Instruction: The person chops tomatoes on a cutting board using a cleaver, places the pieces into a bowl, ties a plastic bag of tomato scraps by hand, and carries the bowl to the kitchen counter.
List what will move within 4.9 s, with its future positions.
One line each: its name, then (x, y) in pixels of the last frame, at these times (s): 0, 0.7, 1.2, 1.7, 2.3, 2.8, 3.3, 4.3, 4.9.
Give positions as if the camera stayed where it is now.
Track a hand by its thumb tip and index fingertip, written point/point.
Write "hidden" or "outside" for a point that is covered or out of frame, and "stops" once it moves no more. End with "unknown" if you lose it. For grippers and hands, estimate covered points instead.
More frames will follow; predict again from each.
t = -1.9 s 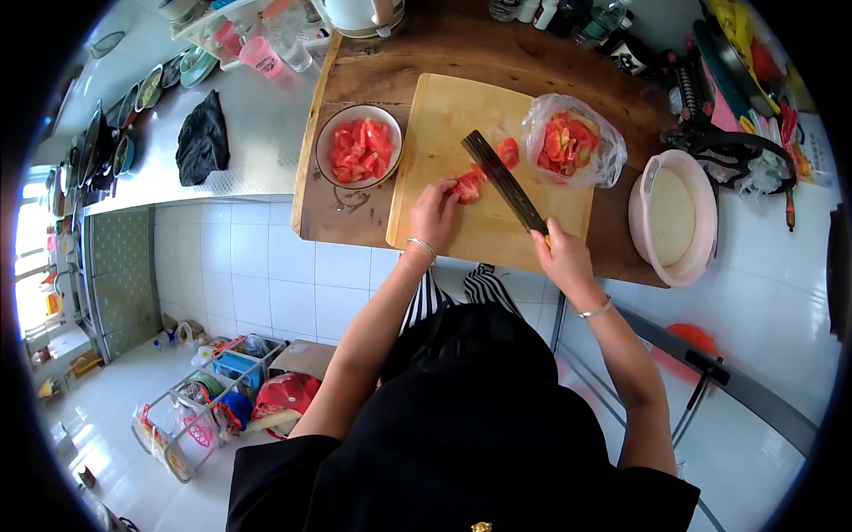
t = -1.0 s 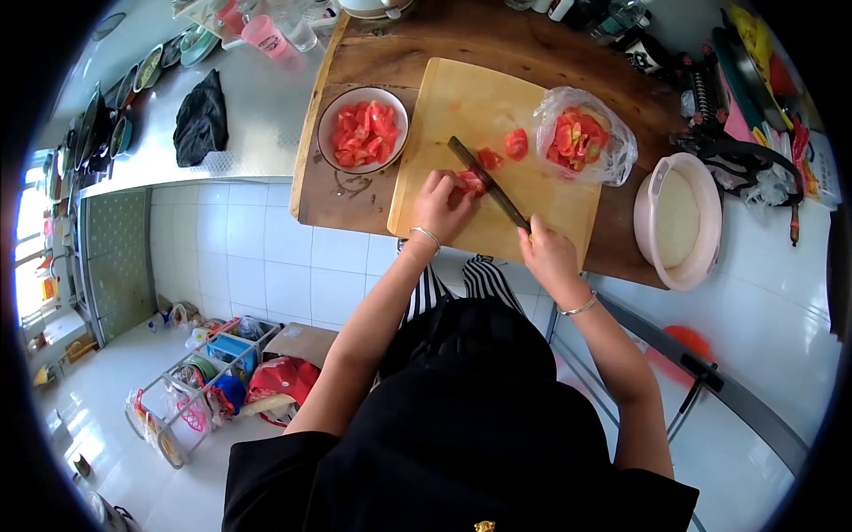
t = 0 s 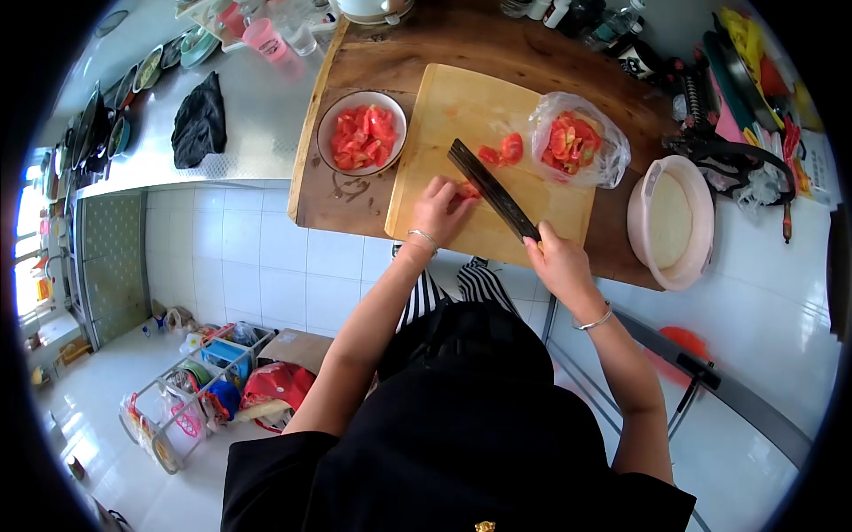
cleaver with wooden handle: (497, 194) (481, 185) (481, 187) (486, 195) (521, 170) (558, 180) (497, 181) (476, 182) (484, 184)
peeled tomato wedge: (467, 190) (464, 188) (464, 194) (466, 194) (488, 182) (491, 183) hidden hidden hidden
peeled tomato wedge: (511, 149) (511, 149) (511, 149) (511, 149) (510, 144) (509, 139) (438, 177) (457, 185) (457, 194)
left hand: (474, 200)/(462, 194) (459, 197)/(457, 192) (465, 206)/(463, 202) (459, 200)/(459, 192) (484, 177)/(483, 167) (512, 152)/(506, 137) (439, 178)/(426, 175) (450, 181)/(444, 175) (466, 203)/(453, 189)
right hand: (527, 241)/(542, 241) (514, 227)/(526, 226) (511, 228)/(524, 230) (525, 235)/(540, 236) (540, 224)/(552, 229) (559, 235)/(568, 240) (520, 224)/(534, 229) (508, 227)/(524, 228) (509, 232)/(527, 233)

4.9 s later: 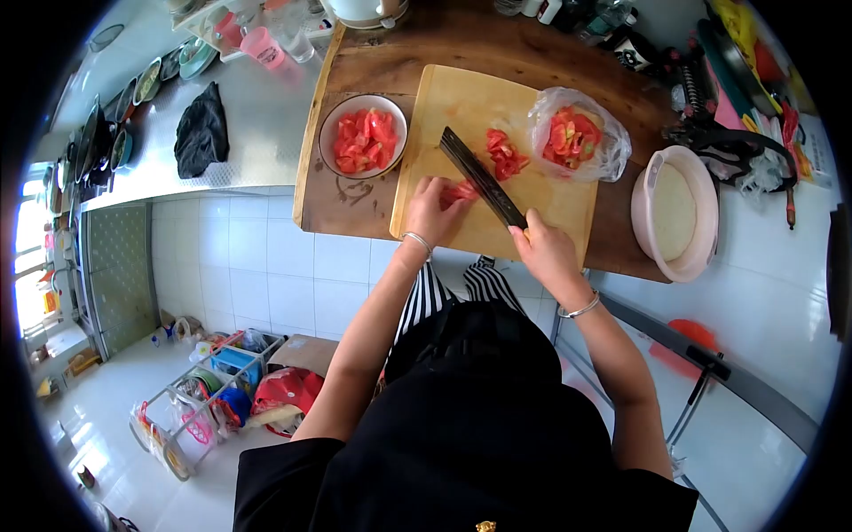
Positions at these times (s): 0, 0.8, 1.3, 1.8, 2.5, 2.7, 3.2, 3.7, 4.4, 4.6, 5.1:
cleaver with wooden handle: (486, 182) (477, 180) (465, 189) (480, 187) (463, 192) (496, 166) (507, 157) (531, 244) (521, 232) (506, 223) (481, 217)
pile of chopped tomato pieces: (503, 154) (503, 154) (503, 154) (503, 154) (503, 154) (503, 154) (497, 164) (493, 172) (493, 178) (495, 179) (482, 175)
left hand: (468, 202)/(455, 188) (467, 201)/(456, 200) (453, 202)/(449, 193) (461, 209)/(455, 203) (460, 214)/(458, 207) (468, 200)/(465, 195) (438, 128)/(513, 146) (508, 137)/(510, 138) (492, 187)/(491, 148) (504, 192)/(493, 147) (493, 181)/(493, 158)
right hand: (512, 229)/(530, 229) (505, 223)/(520, 226) (502, 228)/(518, 229) (511, 233)/(529, 234) (495, 233)/(512, 236) (511, 218)/(526, 222) (514, 191)/(515, 227) (514, 277)/(512, 293) (506, 263)/(504, 281) (490, 254)/(488, 273) (454, 250)/(456, 261)

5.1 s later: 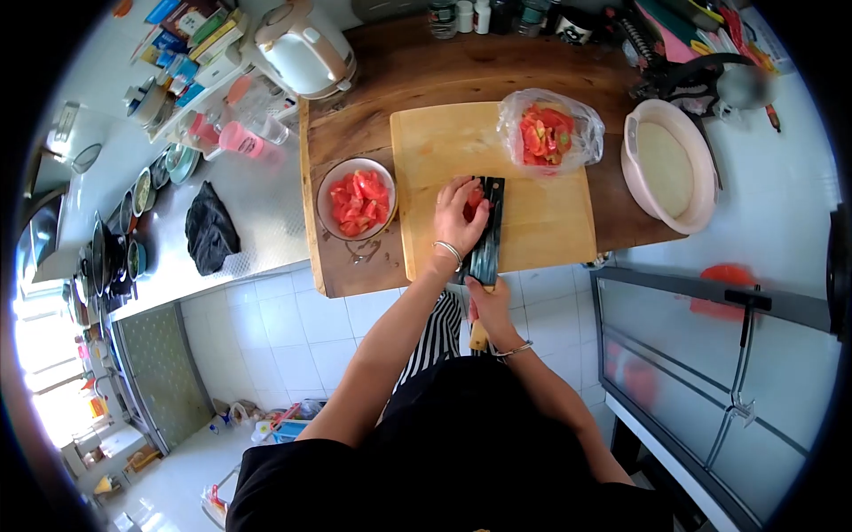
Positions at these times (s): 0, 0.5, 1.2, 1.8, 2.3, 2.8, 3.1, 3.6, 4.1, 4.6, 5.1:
cleaver with wooden handle: (483, 239) (390, 231) (478, 141) (441, 183) (464, 238) (520, 198) (550, 256) (498, 232) (443, 229) (398, 215) (499, 203)
pile of chopped tomato pieces: (473, 201) (362, 194) (356, 202) stops
left hand: (483, 203)/(476, 182) (384, 194)/(367, 172) (425, 190)/(423, 169) (422, 188)/(408, 163) (401, 188)/(397, 162) (452, 184)/(442, 165) (455, 150)/(445, 136) (490, 184)/(487, 168) (441, 186)/(437, 163) (345, 198)/(343, 190) (439, 182)/(442, 165)
right hand: (468, 278)/(473, 288) (392, 271)/(403, 274) (512, 185)/(519, 178) (451, 222)/(458, 221) (493, 279)/(494, 259) (540, 245)/(545, 241) (542, 298)/(548, 307) (478, 268)/(482, 281) (432, 280)/(438, 277) (404, 270)/(412, 269) (500, 252)/(508, 254)

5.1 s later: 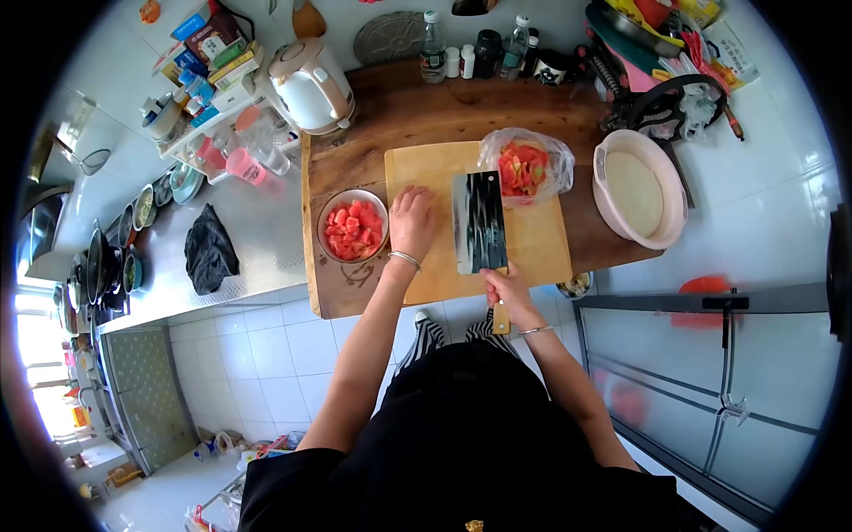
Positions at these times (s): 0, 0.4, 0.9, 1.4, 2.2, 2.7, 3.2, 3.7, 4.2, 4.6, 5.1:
cleaver with wooden handle: (481, 229) (463, 207) (474, 213) stops
clear plastic bag of tomato scraps: (526, 166) (526, 166) (526, 166) (527, 162) (517, 150) (505, 153) (524, 182) (504, 199) (482, 190) (505, 190) (525, 167)
left hand: (428, 210)/(430, 195) (438, 210)/(438, 191) (461, 200)/(455, 181) (491, 138)/(486, 145) (535, 91)/(524, 100) (523, 186)/(487, 123) (519, 156)/(524, 156) (516, 187)/(508, 178) (482, 171)/(489, 163) (503, 166)/(515, 154) (524, 152)/(520, 145)
right hand: (482, 271)/(489, 273) (474, 241)/(480, 243) (504, 212)/(515, 213) (563, 152)/(562, 157) (527, 108)/(531, 105) (489, 89)/(492, 106) (502, 87)/(500, 99) (530, 81)/(531, 93) (577, 116)/(573, 121) (591, 126)/(592, 127) (465, 209)/(460, 220)

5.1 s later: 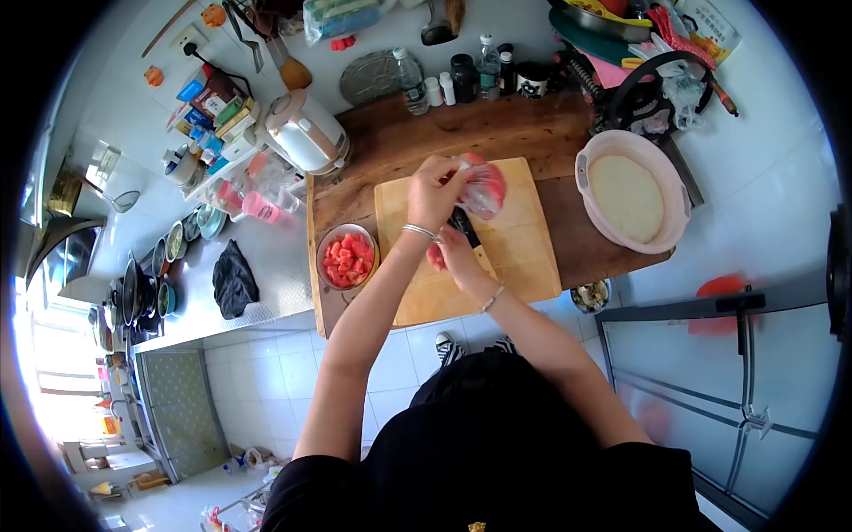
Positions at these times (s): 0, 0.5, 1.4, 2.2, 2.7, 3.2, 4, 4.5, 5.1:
clear plastic bag of tomato scraps: (481, 188) (466, 246) (448, 234) (453, 239) (446, 255) (441, 254) (441, 260) (438, 242) (439, 251)
left hand: (469, 174)/(466, 168) (441, 230)/(450, 236) (433, 223)/(432, 222) (434, 228)/(435, 218) (434, 238)/(440, 230) (434, 241)/(439, 230) (437, 243)/(439, 233) (429, 226)/(435, 217) (432, 231)/(435, 222)
right hand: (431, 235)/(429, 246) (511, 208)/(516, 209) (467, 215)/(465, 224) (447, 220)/(439, 207) (452, 239)/(450, 228) (447, 243)/(450, 231) (441, 241)/(447, 230) (446, 221)/(441, 208) (443, 229)/(439, 219)

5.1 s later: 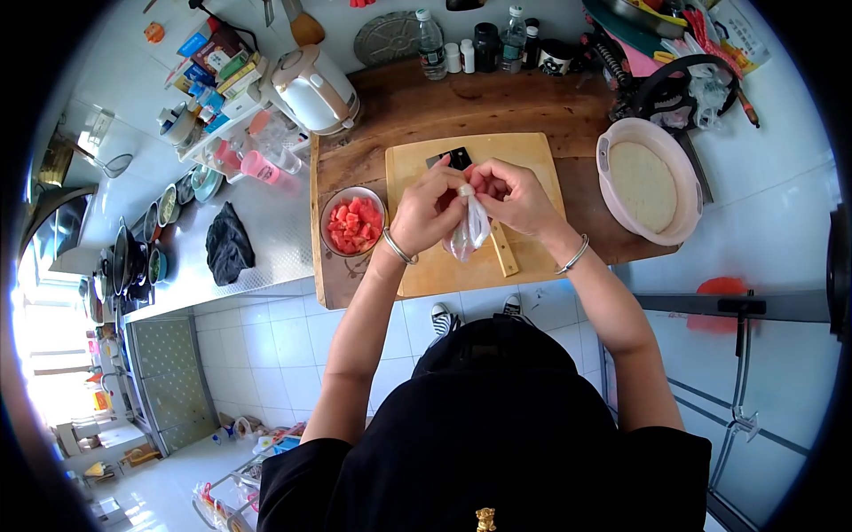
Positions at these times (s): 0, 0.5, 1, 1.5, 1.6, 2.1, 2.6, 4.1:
left hand: (460, 199)/(465, 190) (455, 195)/(458, 187) (448, 204)/(451, 199) (466, 207)/(470, 199) (468, 208)/(472, 200) (472, 215)/(478, 203) (478, 217)/(474, 207) (478, 206)/(477, 196)
right hand: (473, 198)/(469, 188) (464, 201)/(468, 197) (471, 202)/(464, 208) (481, 198)/(474, 203) (480, 202)/(475, 207) (484, 204)/(481, 213) (493, 202)/(501, 209) (485, 184)/(492, 183)

